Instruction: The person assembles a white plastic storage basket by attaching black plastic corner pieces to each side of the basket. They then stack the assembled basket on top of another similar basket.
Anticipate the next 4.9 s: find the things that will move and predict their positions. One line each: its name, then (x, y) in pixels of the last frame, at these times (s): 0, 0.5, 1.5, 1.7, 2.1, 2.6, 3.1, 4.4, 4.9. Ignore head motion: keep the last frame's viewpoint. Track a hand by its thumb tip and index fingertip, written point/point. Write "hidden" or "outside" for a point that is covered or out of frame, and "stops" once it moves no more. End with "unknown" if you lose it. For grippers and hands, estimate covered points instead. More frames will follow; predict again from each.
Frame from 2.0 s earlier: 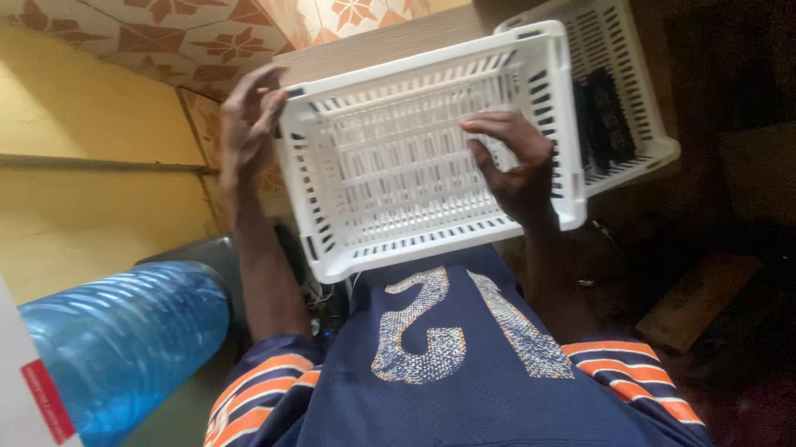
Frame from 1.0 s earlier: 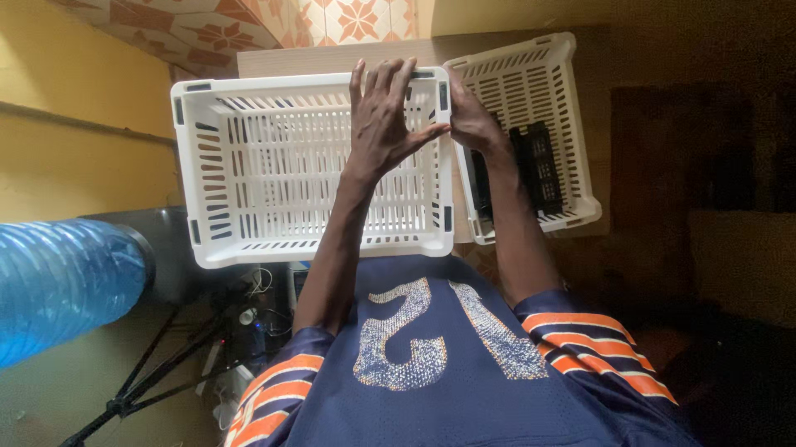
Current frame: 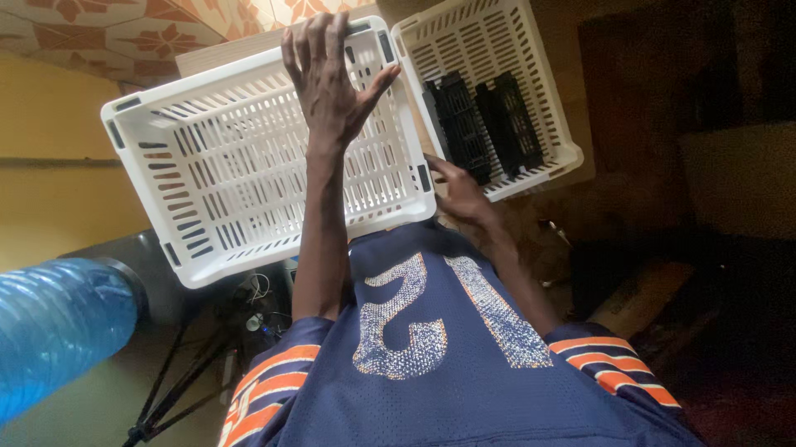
black L-shaped plastic corner piece: (510, 123) (498, 114) (316, 131) (320, 131) (297, 124) (172, 46) (73, 26) (89, 52) (53, 80)
left hand: (401, 73)/(339, 12) (390, 73)/(331, 15) (330, 160)/(308, 126) (348, 189)/(321, 142) (276, 186)/(267, 171) (112, 137)/(101, 116) (85, 110)/(58, 84) (35, 114)/(10, 15) (13, 60)/(16, 27)
right hand: (430, 191)/(425, 154) (495, 134)/(504, 119) (338, 157)/(335, 104) (341, 126)/(320, 115) (319, 108)/(267, 100) (207, 85)/(149, 11) (80, 41)/(56, 9) (120, 58)/(130, 57) (41, 66)/(46, 75)

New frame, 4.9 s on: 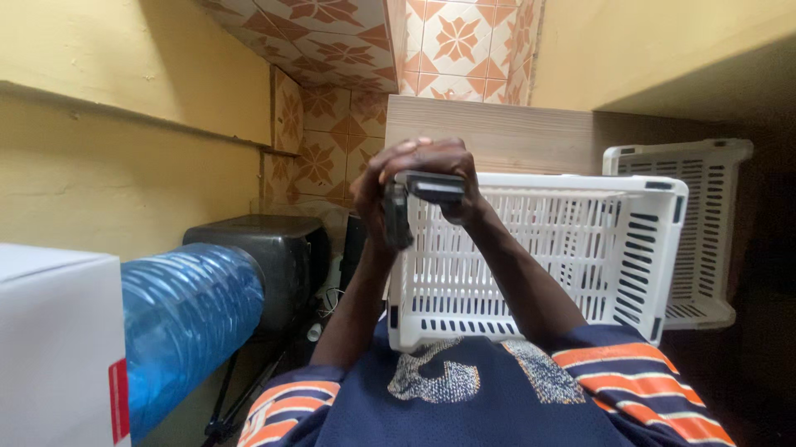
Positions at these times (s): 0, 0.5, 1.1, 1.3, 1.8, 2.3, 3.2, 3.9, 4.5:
black L-shaped plastic corner piece: (417, 199) (401, 143) (349, 149) (346, 164) (376, 185) stops
black L-shaped plastic corner piece: (720, 351) (720, 351) (720, 351) (720, 351) (645, 288) (776, 381) outside (760, 154) (763, 174)
left hand: (411, 187)/(410, 147) (367, 174)/(382, 120) (330, 186)/(336, 132) (317, 211)/(283, 180) (468, 306)/(462, 293) (660, 355)/(656, 312) (667, 258)/(670, 213) (629, 215)/(642, 181) (644, 205)/(644, 181)
right hand: (433, 199)/(392, 177) (419, 166)/(437, 125) (601, 307)/(594, 299) (710, 309)/(705, 301) (655, 275)/(661, 268) (733, 336)/(751, 317) (763, 241)/(771, 195) (701, 149)/(703, 171) (699, 178)/(732, 164)

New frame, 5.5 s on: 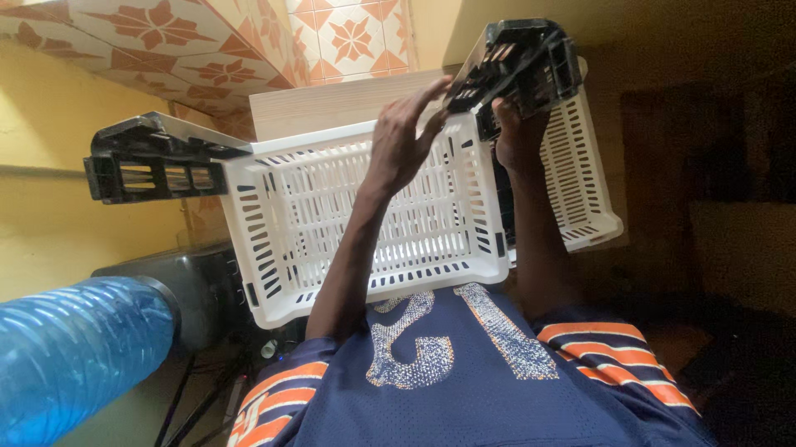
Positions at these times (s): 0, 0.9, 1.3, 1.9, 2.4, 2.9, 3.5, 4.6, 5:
black L-shaped plastic corner piece: (516, 72) (508, 123) (502, 87) (476, 91) (506, 125) stops
narrow black plastic support piece: hidden hidden hidden (507, 195) (576, 272) (393, 314) (302, 381) outside (206, 412)
left hand: (451, 114)/(448, 76) (493, 90)/(507, 80) (471, 67)/(481, 82) (460, 77)/(463, 92) (444, 139)/(431, 120) (394, 291)/(394, 268) (342, 365)/(322, 351) (290, 344)/(258, 323) (297, 315)/(273, 292)
right hand: (497, 100)/(509, 72) (487, 133)/(495, 102) (475, 124)/(491, 92) (497, 206)/(521, 190) (556, 226)/(548, 211) (407, 249)/(398, 238) (328, 311)/(322, 279) (239, 348)/(253, 325) (249, 339)/(263, 328)

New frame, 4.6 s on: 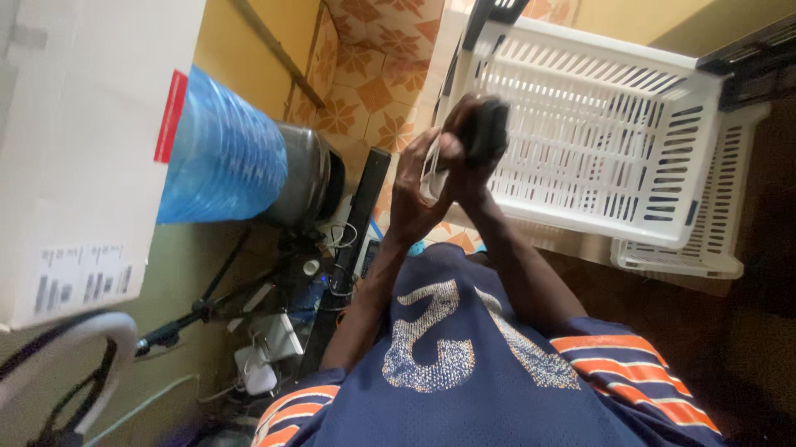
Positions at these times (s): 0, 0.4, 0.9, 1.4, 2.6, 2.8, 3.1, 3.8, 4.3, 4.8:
narrow black plastic support piece: (483, 134) (479, 133) (445, 122) (401, 141) (516, 145) stops
narrow black plastic support piece: hidden hidden hidden hidden (669, 204) (735, 202) (675, 204) (754, 230) outside outside
left hand: (448, 176)/(434, 138) (470, 152)/(470, 113) (463, 139)/(445, 110) (416, 166)/(395, 151) (671, 267)/(663, 235) (677, 265)/(670, 225) (669, 209)/(656, 189) (697, 226)/(711, 199) (712, 261)/(721, 206) (707, 249)/(728, 198)
right hand: (446, 130)/(465, 119) (437, 139)/(450, 137) (410, 134)/(430, 105) (488, 213)/(494, 194) (658, 224)/(670, 218) (726, 241)/(724, 230) (705, 246)/(697, 222) (753, 236)/(756, 203) outside (794, 233)/outside

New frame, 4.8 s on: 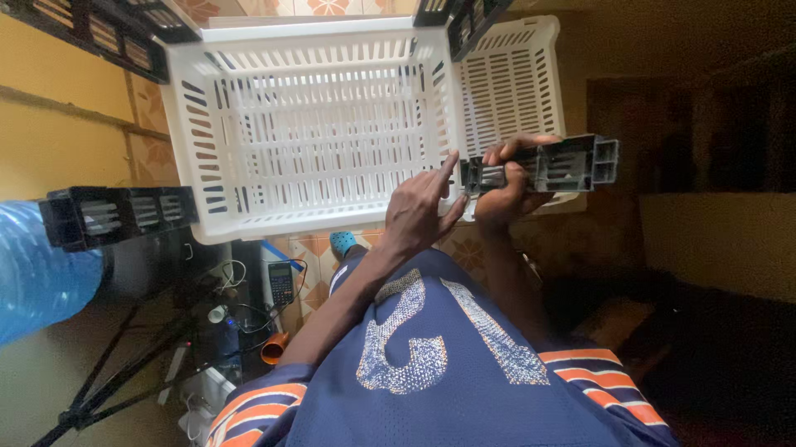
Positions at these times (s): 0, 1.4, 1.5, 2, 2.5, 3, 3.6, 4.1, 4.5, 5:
narrow black plastic support piece: (541, 166) (484, 186) (481, 178) (473, 172) (476, 145) (456, 156) hidden hidden hidden hidden
white slotted plastic basket: (510, 112) (510, 112) (510, 112) (510, 112) (493, 130) (508, 230) (364, 330) (338, 429) outside (348, 411)
left hand: (464, 198)/(454, 148) (440, 201)/(440, 153) (437, 195)/(436, 150) (478, 179)/(471, 140) (473, 161)/(466, 131) (406, 279)/(387, 253) (284, 382)/(274, 373) (271, 404)/(275, 401) (346, 423)/(338, 415) (227, 423)/(225, 403)
right hand: (504, 164)/(538, 134) (459, 174)/(465, 154) (452, 171)/(455, 153) (503, 211)/(517, 215) (490, 208)/(497, 202) (506, 300)/(504, 288) (458, 329)/(465, 310) (414, 391)/(439, 367) (377, 431)/(380, 414) (451, 370)/(453, 346)

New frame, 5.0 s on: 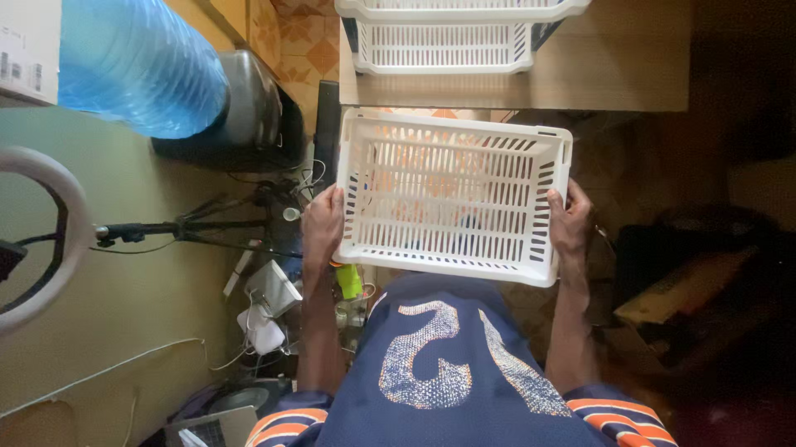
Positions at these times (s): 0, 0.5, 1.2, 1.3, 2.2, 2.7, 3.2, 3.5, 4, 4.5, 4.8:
white slotted plastic basket: (450, 196) (471, 105) outside outside outside outside outside outside outside outside outside
left hand: (339, 188)/(335, 182) (282, 118)/(259, 79) outside outside outside outside outside outside outside outside outside
right hand: (552, 190)/(556, 173) (645, 117)/(672, 87) outside outside outside outside outside outside outside outside outside

